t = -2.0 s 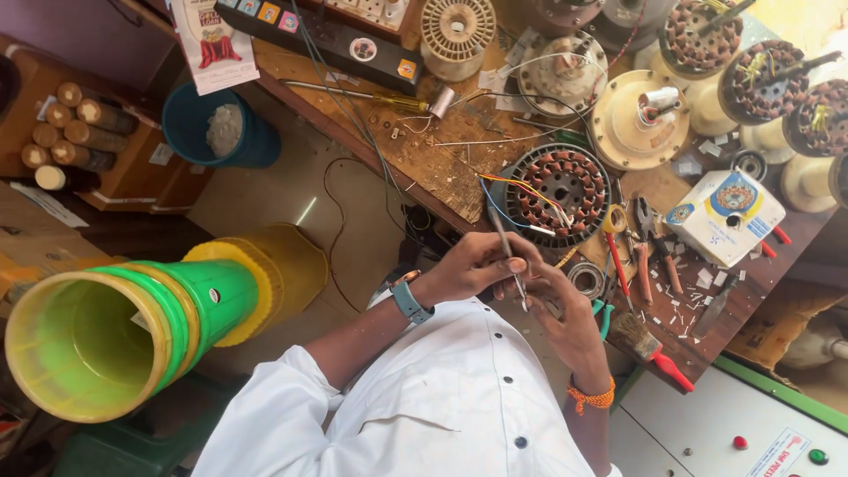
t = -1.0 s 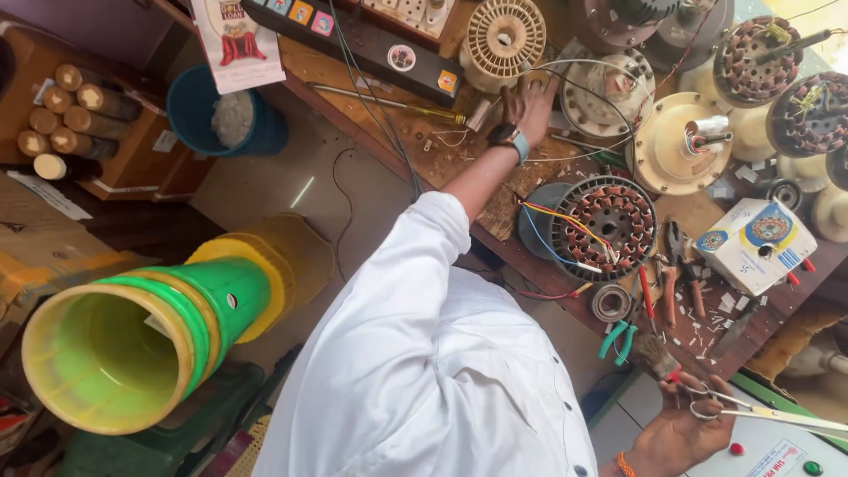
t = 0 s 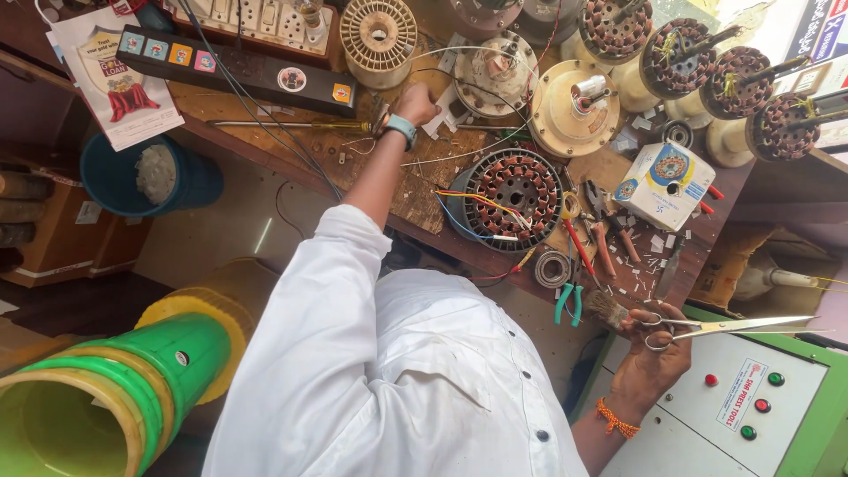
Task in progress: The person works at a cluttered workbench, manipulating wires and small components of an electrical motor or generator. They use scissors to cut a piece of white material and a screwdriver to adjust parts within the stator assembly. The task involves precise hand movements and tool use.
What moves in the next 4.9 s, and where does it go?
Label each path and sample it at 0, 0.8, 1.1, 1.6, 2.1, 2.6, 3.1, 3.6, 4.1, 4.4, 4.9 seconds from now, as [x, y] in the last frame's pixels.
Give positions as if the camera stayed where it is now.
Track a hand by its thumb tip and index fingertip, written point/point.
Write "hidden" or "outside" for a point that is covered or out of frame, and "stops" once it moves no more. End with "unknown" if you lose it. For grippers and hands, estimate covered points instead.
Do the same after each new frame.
steel scissors: [716, 327] [675, 263] [596, 252] [524, 287] [544, 295] [552, 282] [552, 282] [549, 276] [549, 268] [558, 263] [597, 290]
white insulation paper sheet: [441, 111] [419, 70] [440, 102] [521, 161] [545, 165] [560, 160] [566, 157] [569, 158] [564, 150] [586, 158] [613, 193]
left hand: [448, 105]/[438, 93] [392, 125]/[404, 113] [447, 178]/[452, 168] [512, 231]/[514, 232] [540, 243]/[541, 240] [555, 237]/[553, 238] [560, 233]/[558, 233] [562, 231]/[560, 229] [563, 219]/[562, 217] [580, 231]/[572, 232] [611, 268]/[599, 272]
right hand: [666, 336]/[663, 308] [625, 292]/[617, 259] [556, 293]/[547, 262] [509, 357]/[497, 308] [523, 366]/[513, 331] [528, 353]/[529, 332] [527, 351]/[529, 334] [521, 337]/[528, 331] [525, 330]/[530, 326] [524, 327]/[524, 315] [573, 370]/[547, 333]

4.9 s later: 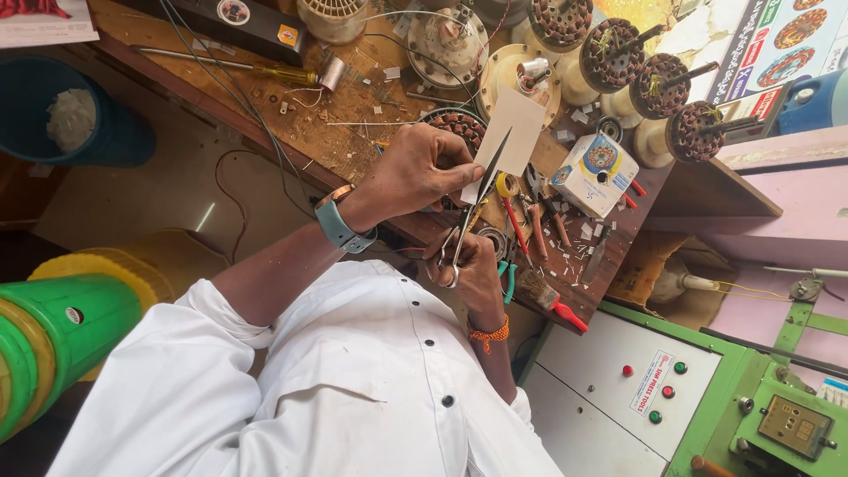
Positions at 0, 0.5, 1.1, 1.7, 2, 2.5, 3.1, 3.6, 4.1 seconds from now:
steel scissors: [474, 205] [473, 207] [478, 208] [473, 226] [469, 209] [484, 199] [485, 203] [485, 203] [488, 217]
white insulation paper sheet: [510, 133] [503, 137] [513, 138] [491, 138] [507, 158] [514, 157] [513, 166] [516, 165] [524, 186]
left hand: [481, 170]/[473, 179] [482, 174]/[474, 183] [482, 169]/[476, 173] [451, 113]/[447, 127] [463, 138]/[447, 152] [480, 154]/[479, 155] [472, 164]/[471, 170] [474, 163]/[472, 168] [481, 185]/[475, 190]
right hand: [440, 280]/[428, 256] [446, 279]/[428, 250] [447, 288]/[427, 237] [477, 306]/[445, 248] [482, 288]/[437, 242] [482, 277]/[452, 242] [480, 284]/[457, 250] [474, 282]/[463, 255] [481, 293]/[457, 245]

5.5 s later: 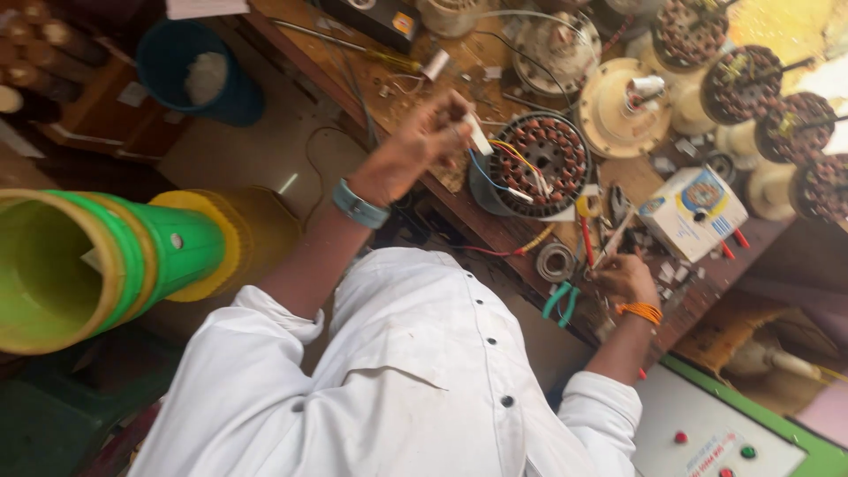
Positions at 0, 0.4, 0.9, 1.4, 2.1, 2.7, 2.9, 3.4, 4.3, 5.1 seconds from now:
steel scissors: [613, 245] [631, 239] stops
small white paper strip: [478, 134] [525, 245] [599, 277] [760, 422] [610, 234] [550, 183] [546, 184] [546, 185] [553, 199] [551, 190]
bunch of coloured stator lead wires: [517, 166] [517, 166] [517, 166] [517, 166] [517, 166] [539, 183] [534, 179] [536, 190] stops
left hand: [470, 127]/[472, 124] [514, 243]/[522, 234] [460, 174]/[462, 167] [438, 184]/[446, 129] [485, 170]/[501, 132] [527, 187]/[557, 157] [512, 193]/[562, 145] [525, 182]/[543, 174] [539, 202]/[537, 188] [537, 191]/[544, 186]
right hand: [584, 270]/[593, 269] [566, 242]/[541, 233] [604, 281]/[600, 278] [752, 426]/[762, 433] [624, 242]/[629, 238] [554, 183]/[587, 144] [549, 184]/[591, 146] [547, 186]/[585, 142] [552, 203]/[560, 191] [559, 196]/[562, 180]

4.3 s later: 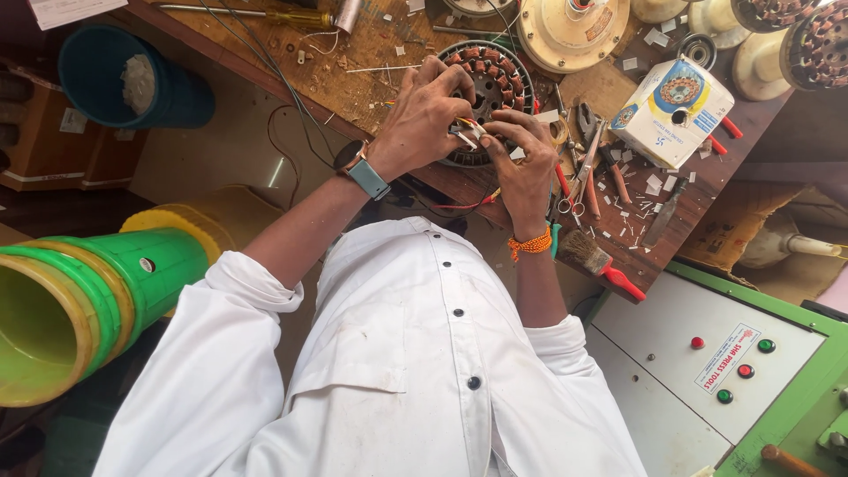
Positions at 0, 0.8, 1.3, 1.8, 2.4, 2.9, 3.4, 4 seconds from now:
bunch of coloured stator lead wires: [468, 131] [467, 129] [472, 127] [465, 124] [472, 124] [468, 125] [469, 103] [511, 104]
left hand: [472, 141]/[465, 126] [466, 130]/[471, 123] [465, 133]/[472, 120] [461, 126]/[468, 116] [470, 136]/[476, 119] [471, 131]/[474, 121] [469, 104]/[473, 96] [509, 99]/[512, 95]
right hand: [481, 140]/[487, 124] [488, 130]/[486, 112] [486, 125]/[487, 113] [468, 139]/[478, 115] [483, 134]/[493, 123] [483, 130]/[487, 112] [480, 102]/[480, 88] [517, 106]/[519, 87]

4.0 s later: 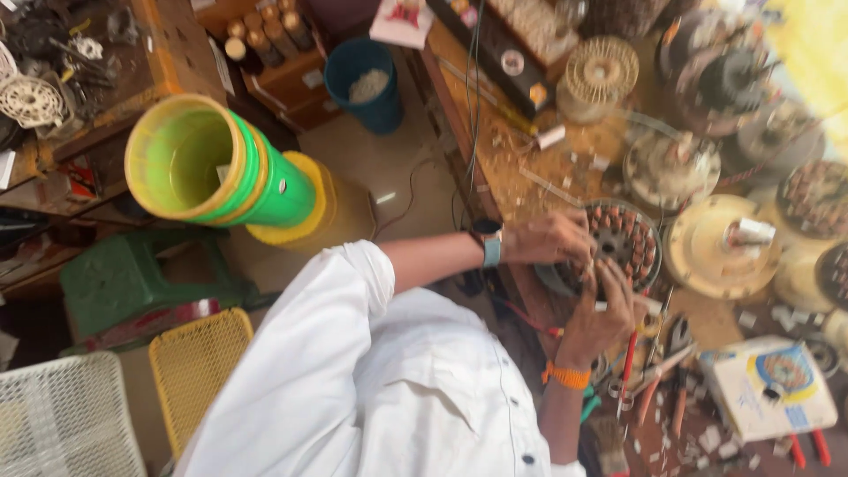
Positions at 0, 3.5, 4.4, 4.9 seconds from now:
small white paper strip: hidden [505, 171] [523, 223] [509, 204]
bunch of coloured stator lead wires: [584, 269] [478, 158] [500, 202] [505, 199]
right hand: [588, 274]/[599, 262] [503, 179]/[516, 170] [521, 233]/[531, 228] [508, 215]/[522, 209]

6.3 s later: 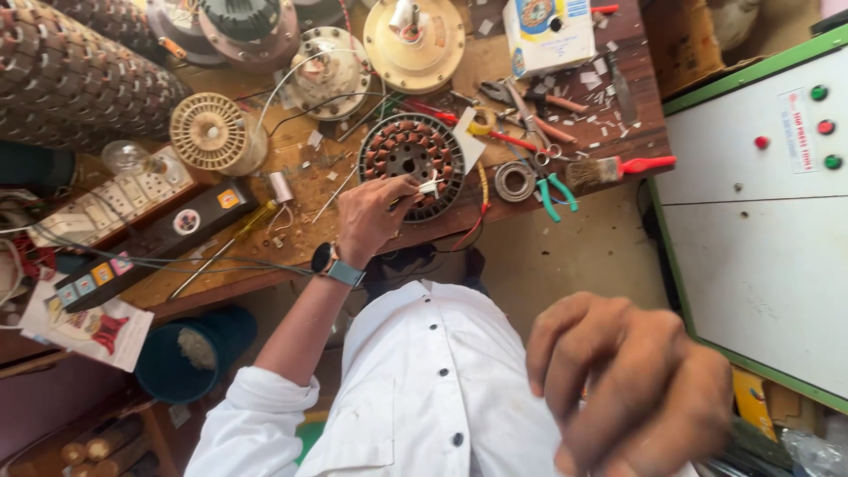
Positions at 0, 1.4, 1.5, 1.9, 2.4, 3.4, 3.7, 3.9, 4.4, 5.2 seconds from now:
small white paper strip: [428, 187] [417, 196] [417, 195] [420, 194] [412, 197] [438, 191] [446, 185] [453, 181] [462, 169] [464, 165]
bunch of coloured stator lead wires: [421, 189] [404, 200] [406, 198] [413, 197] [404, 199] [432, 194] [440, 189] [447, 185] [455, 175] [455, 169]
thin white cable tie: [435, 183] [412, 214] [410, 209] [412, 206] [406, 173] [423, 173] [431, 165] [439, 160] [450, 153] [448, 147]
left hand: [419, 196]/[415, 190] [408, 204]/[403, 196] [409, 203]/[403, 195] [411, 202]/[404, 195] [408, 202]/[404, 198] [432, 201]/[427, 195] [440, 193]/[436, 189] [450, 189]/[440, 182] [455, 177]/[451, 167] [457, 173]/[450, 164]
right hand: [658, 377]/[634, 382] [414, 230]/[452, 185] [410, 225]/[444, 187] [416, 248]/[417, 235] [415, 196]/[418, 187] [448, 183]/[442, 175] [458, 177]/[448, 168] [463, 174]/[454, 166] [475, 162]/[463, 155] [467, 190]/[464, 180]

